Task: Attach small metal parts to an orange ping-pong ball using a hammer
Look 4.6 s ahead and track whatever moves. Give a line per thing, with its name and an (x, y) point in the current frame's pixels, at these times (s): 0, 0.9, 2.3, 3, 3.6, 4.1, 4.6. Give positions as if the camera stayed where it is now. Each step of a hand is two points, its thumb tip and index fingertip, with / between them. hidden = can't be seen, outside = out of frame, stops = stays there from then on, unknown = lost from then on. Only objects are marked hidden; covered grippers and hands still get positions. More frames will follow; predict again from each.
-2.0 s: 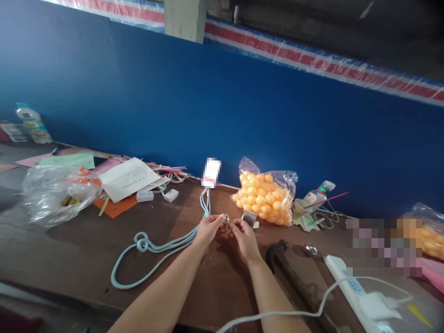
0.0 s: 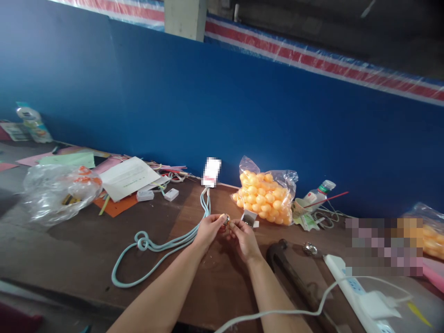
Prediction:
right hand: (231, 223)/(231, 226) (232, 223)/(233, 226) (234, 223)/(234, 226) (246, 223)/(245, 219) (246, 224)/(245, 219) (246, 223)/(245, 219) (247, 223)/(245, 215)

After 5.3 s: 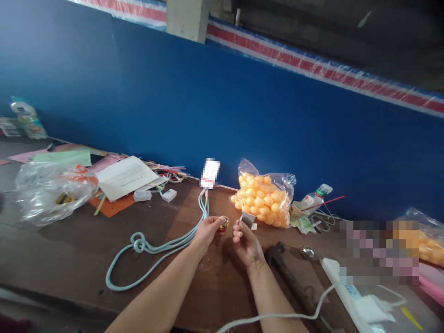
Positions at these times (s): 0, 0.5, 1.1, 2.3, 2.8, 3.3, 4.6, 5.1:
right hand: (240, 225)/(239, 222) (232, 225)/(231, 226) (232, 225)/(231, 227) (235, 225)/(235, 225) (233, 225)/(233, 226) (232, 224)/(230, 226) (230, 225)/(231, 230) (230, 226)/(231, 230)

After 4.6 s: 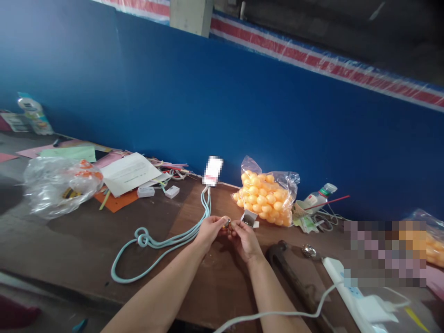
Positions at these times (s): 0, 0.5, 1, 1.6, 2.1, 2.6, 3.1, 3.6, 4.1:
left hand: (228, 216)/(227, 223) (228, 217)/(226, 223) (228, 217)/(227, 223) (227, 214)/(227, 221) (225, 214)/(228, 220) (228, 216)/(229, 221) (228, 217)/(230, 220) (220, 212)/(224, 215) (221, 213)/(224, 216)
right hand: (233, 223)/(233, 227) (232, 223)/(233, 227) (231, 223)/(233, 227) (234, 221)/(234, 222) (235, 220)/(231, 220) (231, 222)/(229, 221) (232, 222)/(231, 220) (260, 230)/(261, 225) (291, 282)/(291, 278)

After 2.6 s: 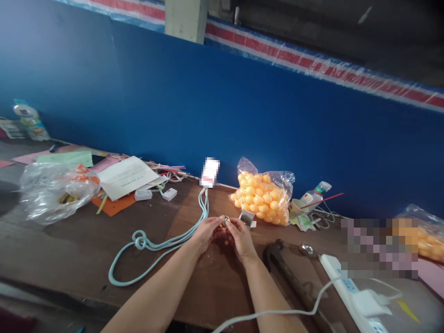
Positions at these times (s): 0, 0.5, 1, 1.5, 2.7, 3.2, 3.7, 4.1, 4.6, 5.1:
claw hammer with wooden handle: (291, 279) (291, 279) (291, 279) (288, 278) (243, 256) (243, 256) (245, 255) (243, 256) (249, 257) (293, 277)
right hand: (229, 222)/(227, 221) (229, 222)/(228, 220) (257, 229)/(258, 224) (289, 279)/(289, 276) (242, 256)/(239, 264) (240, 258)/(238, 266) (242, 257)/(239, 264) (242, 257)/(238, 264) (247, 258)/(244, 267) (291, 274)/(292, 270)

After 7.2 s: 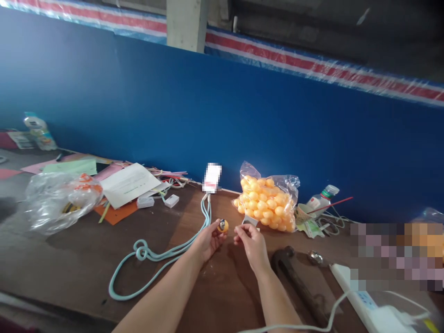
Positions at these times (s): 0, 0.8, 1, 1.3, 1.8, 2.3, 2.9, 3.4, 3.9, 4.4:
left hand: (220, 220)/(224, 224) (225, 224)/(227, 222) (225, 225)/(228, 224) (227, 225)/(228, 225) stops

